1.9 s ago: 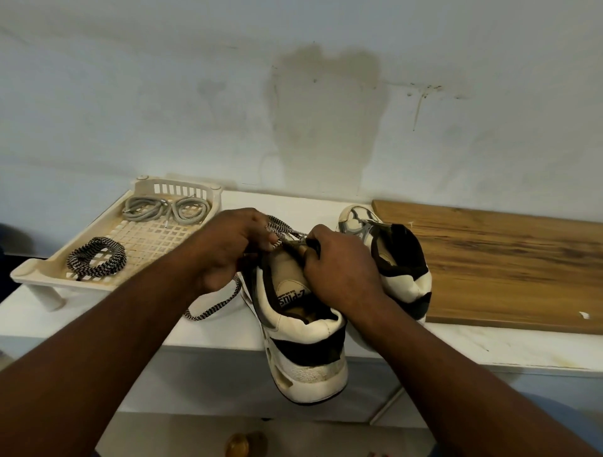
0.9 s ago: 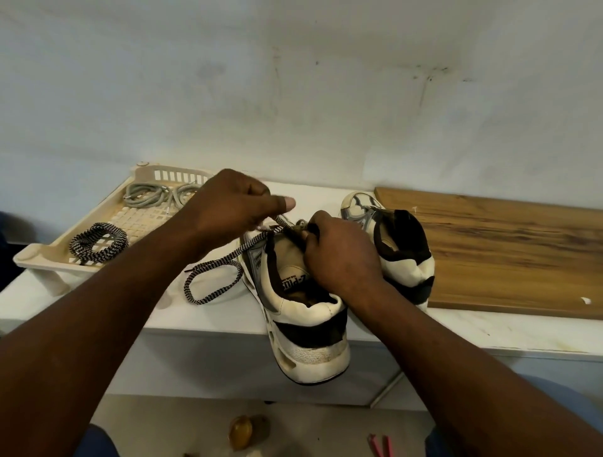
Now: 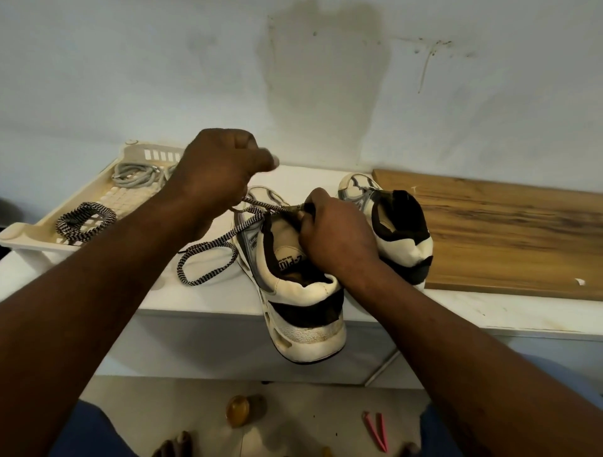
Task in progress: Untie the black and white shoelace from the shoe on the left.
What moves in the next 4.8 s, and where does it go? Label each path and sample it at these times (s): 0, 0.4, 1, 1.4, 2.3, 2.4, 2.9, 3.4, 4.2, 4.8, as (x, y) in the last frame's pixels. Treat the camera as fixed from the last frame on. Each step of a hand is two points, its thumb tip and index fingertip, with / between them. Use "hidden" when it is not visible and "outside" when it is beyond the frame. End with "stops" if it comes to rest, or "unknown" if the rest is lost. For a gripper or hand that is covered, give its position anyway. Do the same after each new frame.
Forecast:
white and black sneaker: (293, 278) (294, 279) (293, 280) (291, 279) (258, 270) stops
black and white shoelace: (231, 234) (226, 263) (231, 235) (233, 269) (306, 211) (284, 207) (300, 206) (281, 207) (281, 205) (339, 198)
left hand: (274, 157)/(254, 173) (289, 206)/(281, 216) (267, 177)/(248, 200) (281, 219)/(273, 217) (261, 199)/(268, 197) (264, 200)/(270, 199) (270, 200)/(270, 200) (270, 201)/(275, 201) (273, 202)/(276, 198) (271, 201)/(274, 196)
right hand: (306, 210)/(309, 203) (303, 212)/(308, 201) (308, 214)/(309, 202) (311, 218)/(293, 186) (296, 192)/(307, 206) (293, 205)/(311, 211) (318, 182)/(316, 192) (286, 199)/(288, 212) (284, 198)/(291, 212) (344, 152)/(340, 160)

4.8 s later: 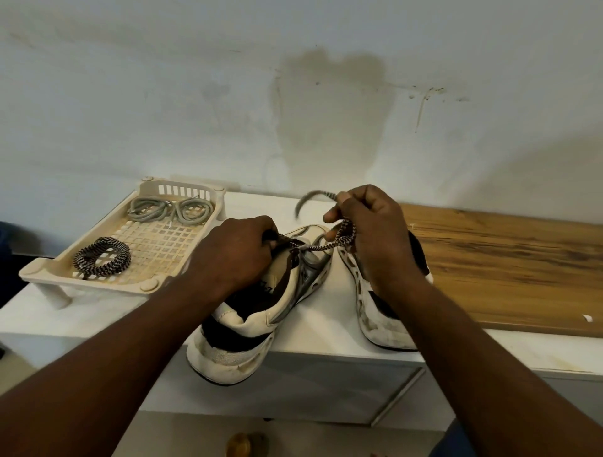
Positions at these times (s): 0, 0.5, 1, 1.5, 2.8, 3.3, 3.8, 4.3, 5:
white and black sneaker: (258, 303) (258, 312) (268, 310) (276, 305) (275, 307) (276, 305) (275, 305) (269, 301) (268, 301)
black and white shoelace: (339, 236) (289, 231) (289, 246) (275, 238) (247, 241) (295, 243) (286, 239) (272, 212) (266, 231)
left hand: (274, 236)/(277, 231) (282, 249)/(293, 239) (271, 256)/(286, 254) (293, 229)/(263, 239) (262, 173)/(261, 194) (289, 234)/(284, 235) (281, 227)/(267, 229) (289, 216)/(273, 216) (270, 223)/(261, 229)
right hand: (343, 193)/(339, 200) (286, 249)/(301, 230) (301, 257)/(312, 233) (307, 248)/(311, 241) (304, 247)/(308, 242) (305, 249)/(315, 239) (308, 253)/(307, 225) (297, 248)/(297, 222) (289, 250)/(291, 221)

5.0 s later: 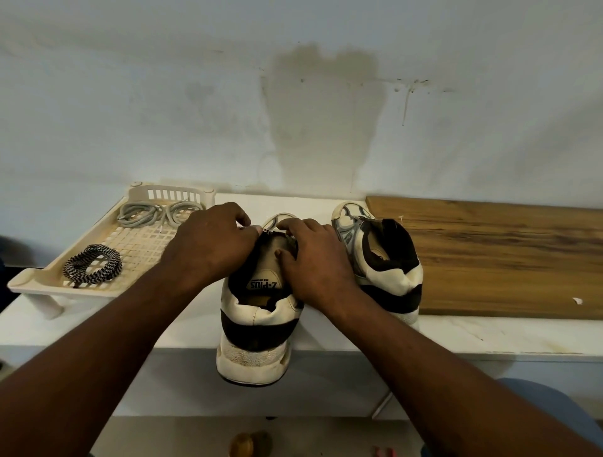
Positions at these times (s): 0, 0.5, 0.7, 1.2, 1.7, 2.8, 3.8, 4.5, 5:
white and black sneaker: (261, 300) (261, 299) (261, 299) (260, 299) (250, 301) (241, 299) (250, 286) (275, 274) (284, 295)
black and white shoelace: (256, 230) (242, 216) (224, 267) (257, 227) (260, 234) (259, 239) (244, 239) (271, 222) (305, 228)
left hand: (259, 222)/(251, 228) (259, 215)/(254, 225) (259, 223)/(247, 243) (278, 226)/(272, 232) (259, 239)/(257, 241) (259, 244)/(272, 239) (250, 229)/(236, 244) (274, 219)/(279, 222) (320, 219)/(317, 215)
right hand: (281, 248)/(281, 219) (279, 247)/(281, 220) (279, 247)/(280, 221) (278, 244)/(274, 235) (268, 231)/(271, 219) (276, 229)/(265, 220) (270, 253)/(288, 222) (303, 223)/(302, 204) (341, 220)/(332, 242)

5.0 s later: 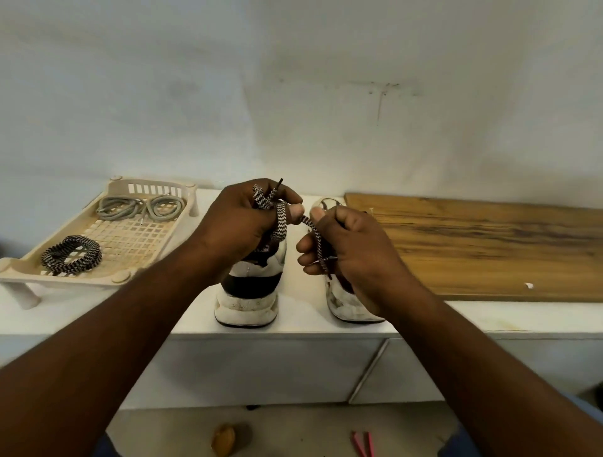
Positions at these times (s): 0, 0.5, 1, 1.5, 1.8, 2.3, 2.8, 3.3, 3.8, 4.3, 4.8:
black and white shoelace: (282, 217) (323, 233) (325, 245) (307, 245) (299, 248) (341, 230) (337, 241) (311, 258) (328, 259) (331, 261) (325, 254)
left hand: (296, 208)/(294, 205) (302, 226)/(332, 213) (347, 212)/(337, 221) (323, 206)/(323, 210) (320, 204)/(323, 214) (328, 203)/(328, 217) (320, 206)/(335, 210) (323, 226)/(343, 224) (339, 230)/(348, 237) (329, 220)/(335, 237) (316, 197)/(326, 216)
right hand: (315, 209)/(307, 230) (354, 246)/(331, 247) (364, 233)/(343, 226) (333, 225)/(319, 245) (329, 220)/(309, 243) (335, 197)/(313, 234) (332, 202)/(299, 213) (348, 178)/(328, 202) (375, 161)/(343, 157) (331, 182)/(337, 209) (336, 179)/(330, 228)

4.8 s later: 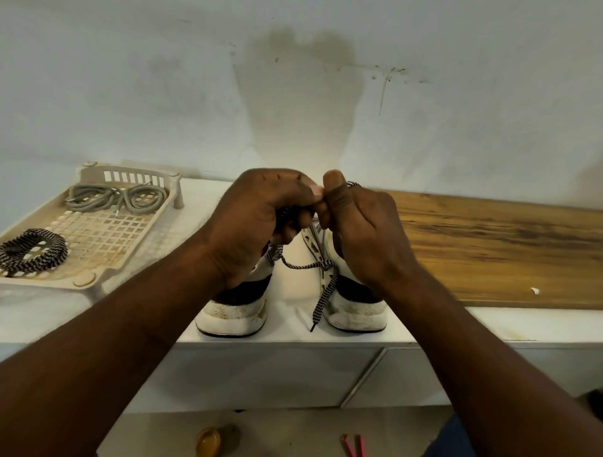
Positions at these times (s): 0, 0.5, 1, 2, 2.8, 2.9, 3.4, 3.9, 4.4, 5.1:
black and white shoelace: (318, 259) (276, 256) (275, 259) (309, 282) (316, 284) (316, 285) (331, 270) (352, 217) (354, 215) (334, 201)
left hand: (310, 192)/(320, 215) (315, 173)/(311, 196) (317, 168)/(306, 194) (329, 190)/(328, 209) (334, 206)/(338, 200) (335, 206)/(338, 203) (341, 225)/(349, 214) (338, 209)/(341, 210) (336, 214)/(349, 228) (315, 182)/(314, 211)
right hand: (333, 171)/(324, 228) (301, 202)/(295, 235) (298, 201)/(285, 247) (360, 159)/(340, 221) (375, 157)/(367, 197) (377, 156)/(370, 193) (402, 147)/(391, 176) (424, 142)/(399, 144) (415, 136)/(369, 136) (299, 210)/(327, 239)

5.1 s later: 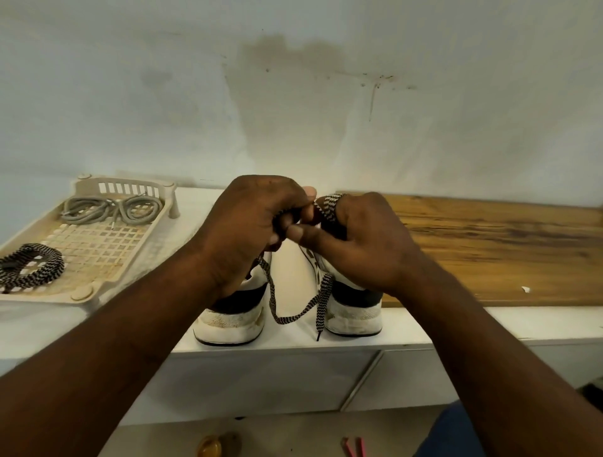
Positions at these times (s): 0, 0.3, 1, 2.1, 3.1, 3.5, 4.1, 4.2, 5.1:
black and white shoelace: (325, 209) (324, 217) (321, 220) (360, 217) (318, 218) (317, 217) (310, 229) (318, 226) (330, 249)
left hand: (307, 191)/(306, 221) (315, 218)/(315, 209) (303, 203)/(317, 203) (337, 236)/(345, 247) (307, 172)/(292, 223) (302, 218)/(302, 211) (304, 210)/(310, 219) (305, 218)/(315, 230) (320, 225)/(322, 222)
right hand: (291, 220)/(320, 247) (322, 220)/(336, 237) (309, 224)/(287, 273) (398, 167)/(382, 152) (297, 221)/(304, 265) (306, 225)/(317, 269) (292, 246)/(282, 287) (308, 225)/(286, 279) (421, 153)/(327, 189)

